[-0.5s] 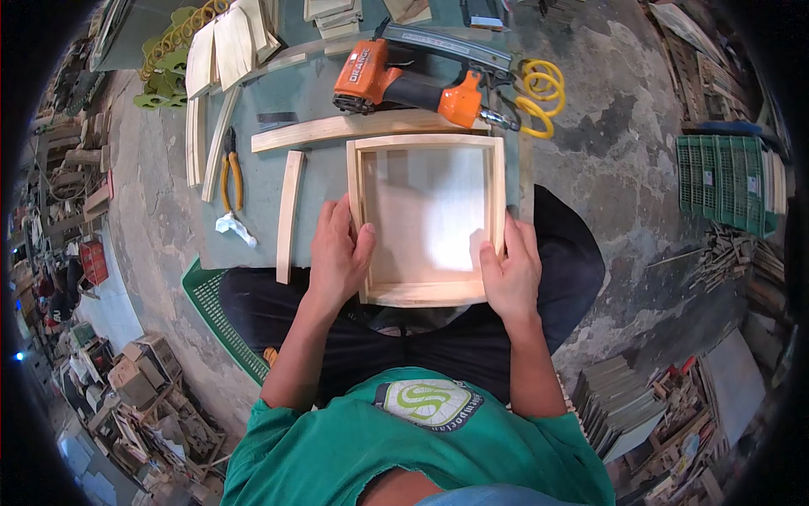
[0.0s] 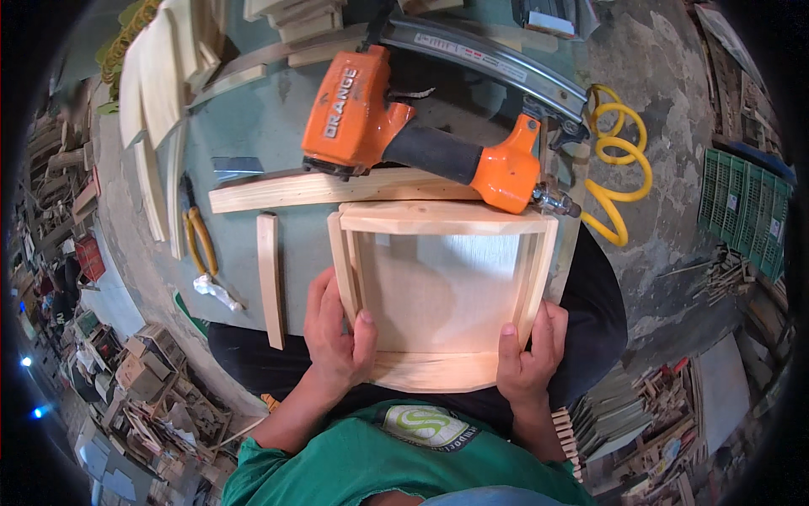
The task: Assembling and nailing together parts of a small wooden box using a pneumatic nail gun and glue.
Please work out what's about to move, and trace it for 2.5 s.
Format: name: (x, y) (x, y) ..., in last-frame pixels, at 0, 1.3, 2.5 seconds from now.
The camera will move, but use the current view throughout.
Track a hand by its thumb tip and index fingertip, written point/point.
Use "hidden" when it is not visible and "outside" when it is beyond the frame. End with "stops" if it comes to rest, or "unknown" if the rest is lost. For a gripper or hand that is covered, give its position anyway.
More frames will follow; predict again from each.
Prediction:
small wooden box: (439, 293) (436, 295) (415, 240)
left hand: (363, 311)/(351, 269) (359, 314)/(348, 265) (333, 261)/(335, 227)
right hand: (508, 327)/(531, 295) (508, 324)/(533, 291) (490, 342)/(510, 311)

